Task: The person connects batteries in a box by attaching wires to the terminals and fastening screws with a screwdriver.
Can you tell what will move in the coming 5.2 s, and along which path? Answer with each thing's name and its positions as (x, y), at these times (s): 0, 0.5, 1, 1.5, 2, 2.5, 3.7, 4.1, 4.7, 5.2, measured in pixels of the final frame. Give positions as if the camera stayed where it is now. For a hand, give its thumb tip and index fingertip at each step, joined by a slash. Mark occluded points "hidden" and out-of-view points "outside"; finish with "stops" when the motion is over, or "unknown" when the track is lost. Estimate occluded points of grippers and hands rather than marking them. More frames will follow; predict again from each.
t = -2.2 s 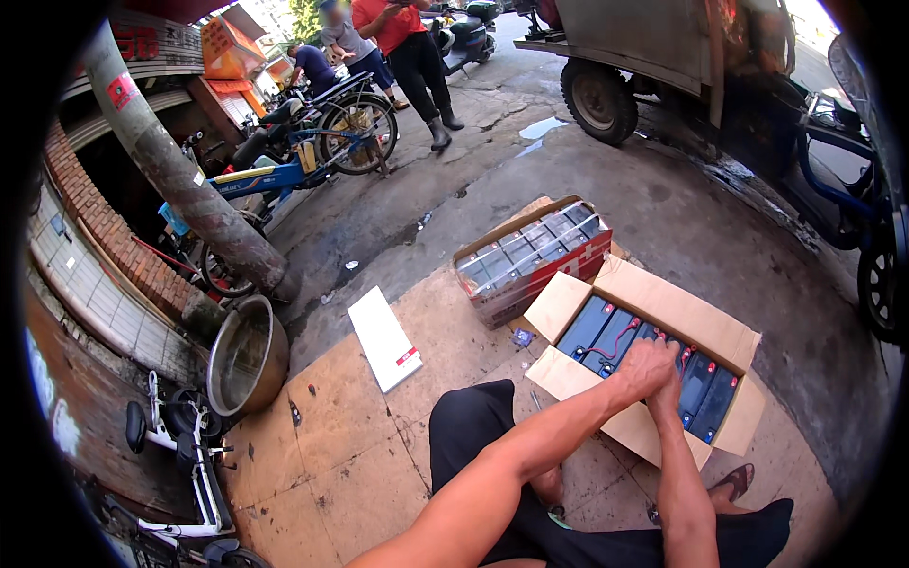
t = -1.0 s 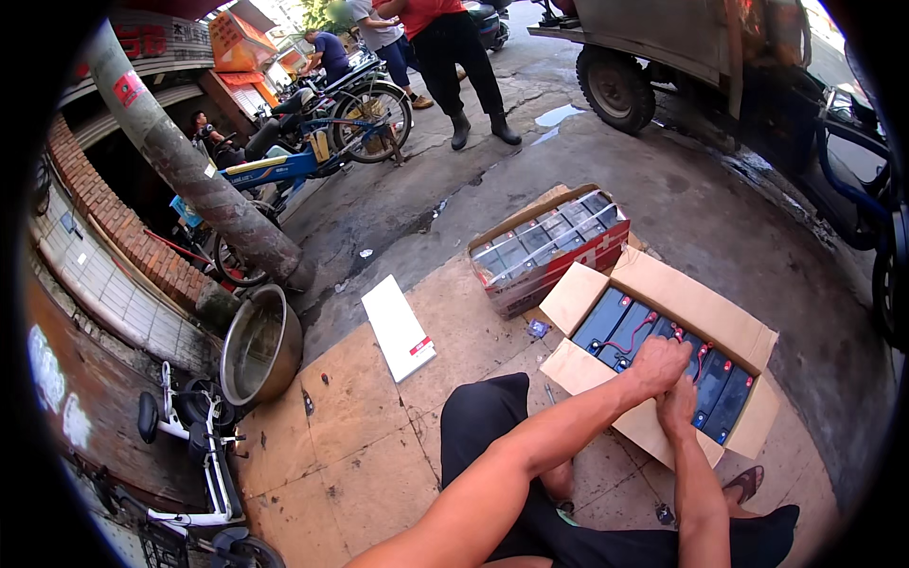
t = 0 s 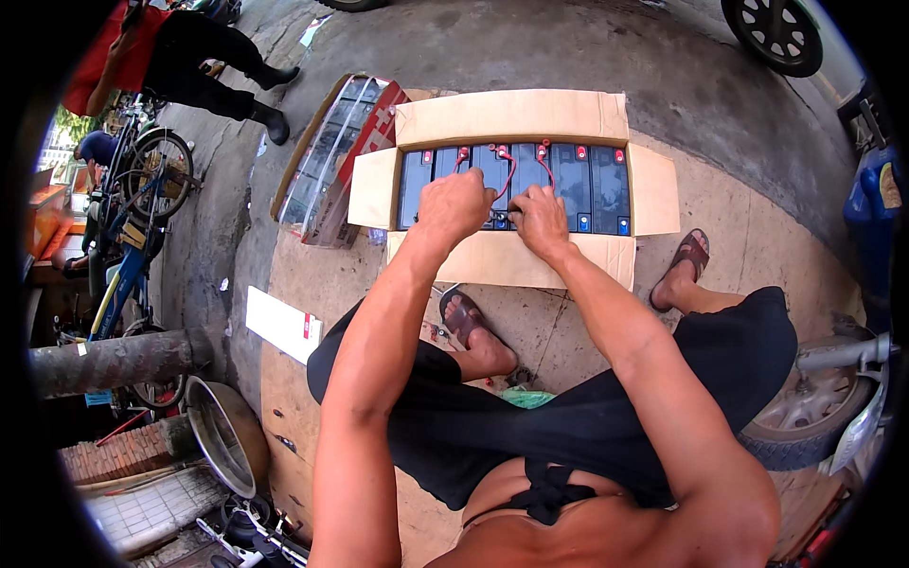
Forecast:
screwdriver: hidden hidden hidden hidden (252, 245) (235, 294) (399, 319) (323, 333) (399, 312) (540, 268)
red jumper wire with terminal caps: (432, 328) (432, 328) (432, 328) (432, 328) (432, 328) (432, 328) (424, 324) (311, 324) (425, 294) (549, 321)
left hand: (488, 199)/(481, 195) (477, 211)/(472, 205) (480, 214)/(475, 213) (467, 192)/(456, 190) (271, 237)/(269, 245) (254, 288)/(264, 297) (411, 321)/(415, 325) (323, 324)/(325, 322) (411, 289)/(417, 287) (561, 284)/(554, 264)

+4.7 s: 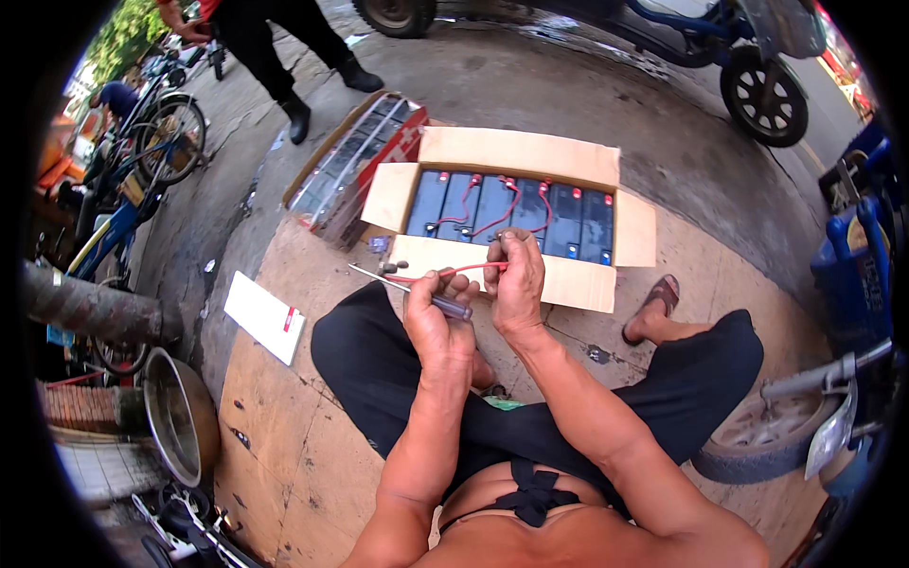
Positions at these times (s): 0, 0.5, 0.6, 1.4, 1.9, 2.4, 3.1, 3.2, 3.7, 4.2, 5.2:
screwdriver: (416, 291) (540, 279) (545, 277) (504, 275) (504, 277) (511, 278) (543, 270) (548, 267) (544, 271) (543, 270) (564, 181)
red jumper wire with terminal caps: (452, 270) (541, 327) (534, 351) (524, 340) (524, 342) (531, 339) (572, 282) (573, 282) (569, 281) (567, 278) (575, 251)
small terminal screw: hidden hidden hidden (538, 276) (541, 283) (546, 283) (573, 242) (577, 239) (570, 241) hidden hidden
left hand: (432, 272)/(437, 271) (557, 294)/(552, 279) (560, 296)/(558, 282) (529, 286)/(529, 285) (528, 285)/(529, 287) (534, 282)/(536, 285) (540, 289)/(540, 271) (542, 288)/(542, 269) (537, 292)/(537, 275) (536, 291)/(537, 275) (571, 179)/(565, 170)
right hand: (514, 237)/(501, 235) (559, 277)/(554, 277) (562, 274)/(557, 274) (546, 286)/(547, 271) (544, 287)/(542, 271) (550, 281)/(544, 274) (586, 243)/(585, 234) (584, 242)/(583, 234) (580, 244)/(578, 234) (578, 246)/(574, 236) (582, 204)/(577, 201)

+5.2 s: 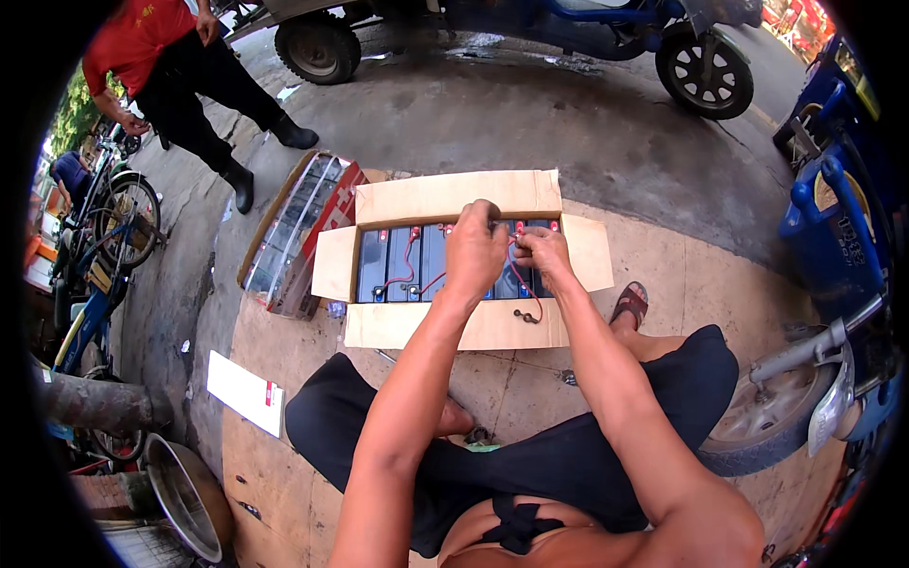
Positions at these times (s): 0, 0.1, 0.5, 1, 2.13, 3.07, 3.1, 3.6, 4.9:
screwdriver: (494, 224) (501, 228) (494, 216) (515, 202) (542, 206) hidden hidden hidden hidden
red jumper wire with terminal caps: (525, 284) (528, 291) (519, 268) (524, 271) (525, 260) (520, 264) (519, 265) (516, 266) (520, 258)
left hand: (501, 221)/(493, 212) (504, 227)/(497, 219) (500, 213)/(495, 208) (518, 203)/(514, 198) (534, 198)/(526, 190) (529, 198)/(523, 193) (528, 198)/(522, 194) (523, 208)/(529, 203) (533, 190)/(522, 184)
right hand: (523, 236)/(519, 233) (523, 246)/(520, 243) (521, 236)/(519, 233) (526, 231)/(525, 231) (528, 211)/(526, 205) (525, 233)/(523, 220) (525, 233)/(522, 220) (525, 231)/(520, 224) (518, 203)/(518, 201)

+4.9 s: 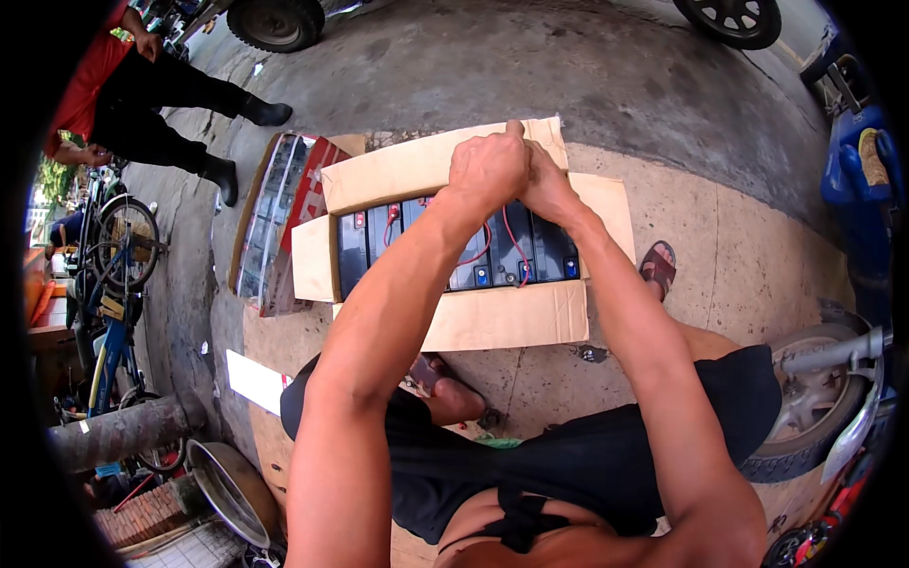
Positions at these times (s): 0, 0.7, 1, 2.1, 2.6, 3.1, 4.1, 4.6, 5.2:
screwdriver: hidden hidden hidden hidden hidden hidden (466, 243) (452, 257) (463, 255)
red jumper wire with terminal caps: (514, 240) (514, 240) (514, 240) (513, 240) (509, 234) (511, 243) (495, 235) (492, 237) (511, 228)
left hand: (524, 151)/(510, 144) (526, 157)/(513, 151) (534, 153)/(518, 150) (512, 174)/(503, 170) (495, 177)/(494, 177) (495, 188)/(490, 188) (485, 267)/(482, 268) (478, 274)/(478, 279) (483, 274)/(484, 279)
right hand: (507, 169)/(508, 164) (517, 168)/(512, 153) (520, 168)/(517, 152) (525, 194)/(528, 180) (514, 208)/(525, 194) (520, 198)/(526, 194) (497, 258)/(500, 264) (500, 248)/(496, 250) (612, 349)/(617, 344)

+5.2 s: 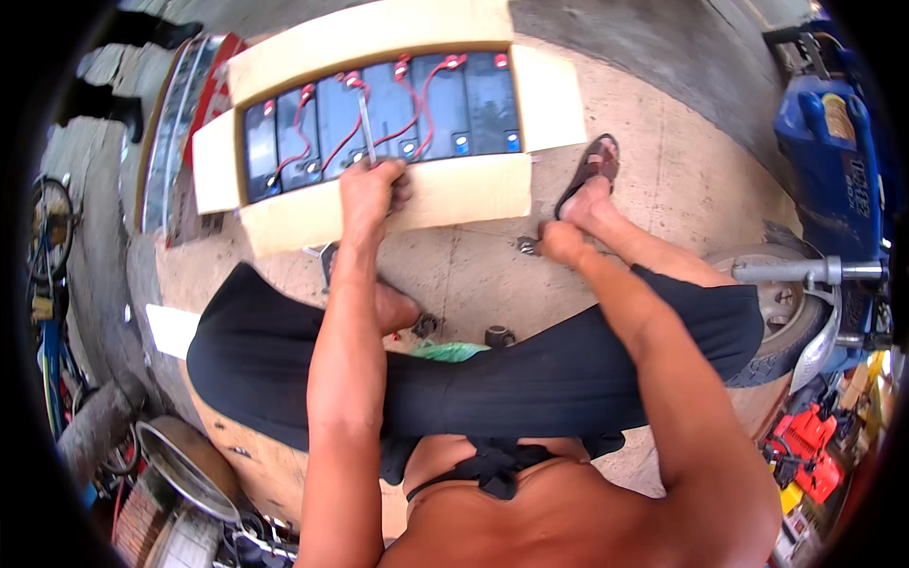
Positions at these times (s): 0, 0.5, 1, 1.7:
screwdriver: (371, 146) (346, 172) (326, 180) (351, 164)
red jumper wire with terminal caps: (426, 108) (398, 118) (388, 124) (408, 113)
left hand: (394, 165)/(396, 171) (372, 177)/(370, 181) (353, 180)/(356, 180) (382, 173)/(386, 167)
right hand: (537, 248)/(542, 243) (512, 250)/(507, 249) (511, 166)/(514, 174) (392, 167)/(391, 155)

